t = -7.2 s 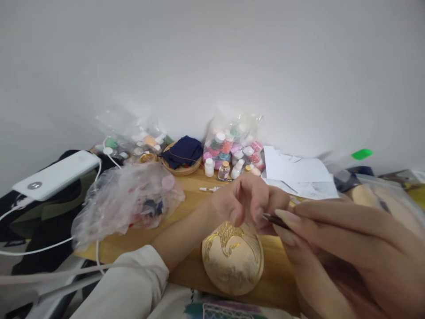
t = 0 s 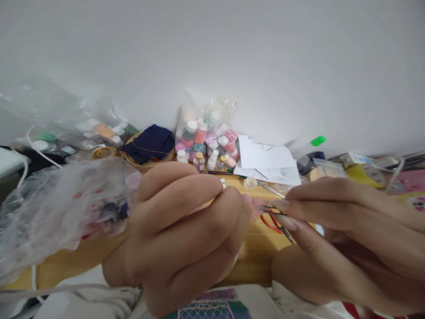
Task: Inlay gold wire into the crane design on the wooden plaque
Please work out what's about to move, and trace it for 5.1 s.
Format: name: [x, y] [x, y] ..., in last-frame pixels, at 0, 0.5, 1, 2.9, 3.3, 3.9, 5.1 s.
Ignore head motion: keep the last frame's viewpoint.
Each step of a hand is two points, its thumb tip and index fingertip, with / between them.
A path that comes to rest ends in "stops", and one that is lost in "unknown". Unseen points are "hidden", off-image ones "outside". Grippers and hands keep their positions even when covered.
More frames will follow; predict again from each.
black metal tweezers: [286, 214] [287, 215] [292, 209] [318, 221] [241, 202] stops
right hand: [289, 210]/[280, 218] [300, 211]/[288, 219] [297, 207]/[288, 210] [285, 196]/[280, 197] [233, 199]/[231, 199] [238, 201]/[235, 201] [238, 200]/[235, 200]

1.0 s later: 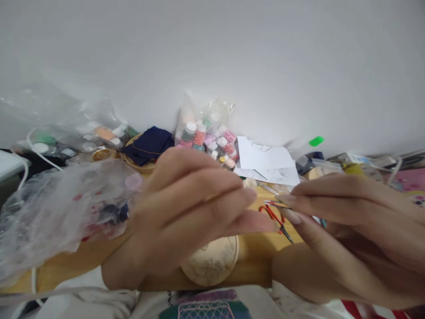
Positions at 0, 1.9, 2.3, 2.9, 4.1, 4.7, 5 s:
black metal tweezers: [290, 208] [310, 212] [240, 201] [242, 201] [242, 200] stops
right hand: [294, 206]/[285, 209] [282, 195]/[278, 196] [232, 199]/[230, 199] [237, 201]/[234, 202] [237, 201]/[235, 200] [231, 198]/[232, 190] [230, 196]/[231, 188]

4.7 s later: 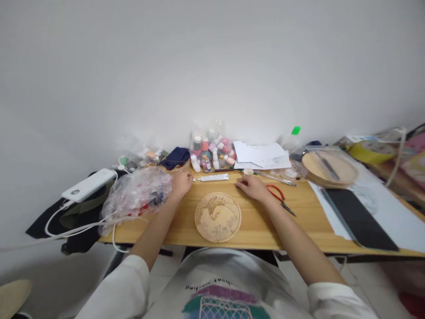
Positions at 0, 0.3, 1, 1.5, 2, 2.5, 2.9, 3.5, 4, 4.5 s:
black metal tweezers: [243, 183] [243, 183] [245, 187] [247, 190] stops
long thin gold wire: hidden [179, 163] [225, 215] [216, 227] [213, 255] [231, 228] [229, 224] [226, 219] [219, 213] [218, 213]
right hand: [234, 186]/[236, 181] [233, 184]/[234, 180] [237, 180]/[234, 192] [224, 204]/[222, 215] [213, 233]/[217, 239] [242, 206]/[239, 212] [203, 233]/[208, 250] [224, 218]/[224, 226] [219, 216]/[220, 225] [219, 213]/[224, 221]

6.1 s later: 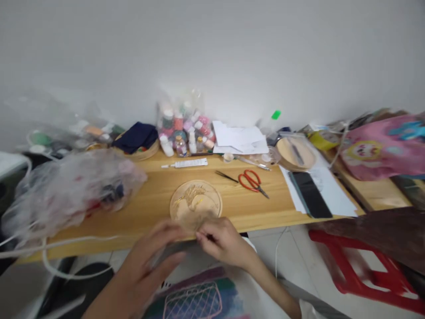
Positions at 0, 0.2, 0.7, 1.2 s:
long thin gold wire: [189, 236] [207, 228] [263, 213] [185, 158]
left hand: [183, 255]/[188, 234] [209, 230]/[217, 227] unknown
right hand: [199, 235]/[208, 246] [210, 230]/[215, 244] [285, 201]/[290, 213] [233, 160]/[233, 173]

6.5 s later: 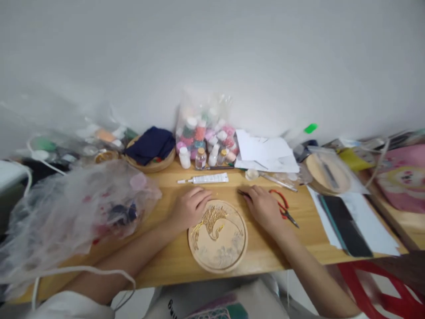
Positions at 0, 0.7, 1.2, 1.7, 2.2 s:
black metal tweezers: [244, 193] [263, 163] [281, 181] [285, 184] [267, 177]
long thin gold wire: [214, 194] hidden hidden [226, 203] [135, 218]
left hand: [208, 195]/[214, 195] [219, 171]/[256, 159] unknown
right hand: [246, 195]/[240, 195] [268, 165]/[254, 164] [290, 182]/[276, 181] [289, 179]/[278, 181] [267, 177]/[266, 177]

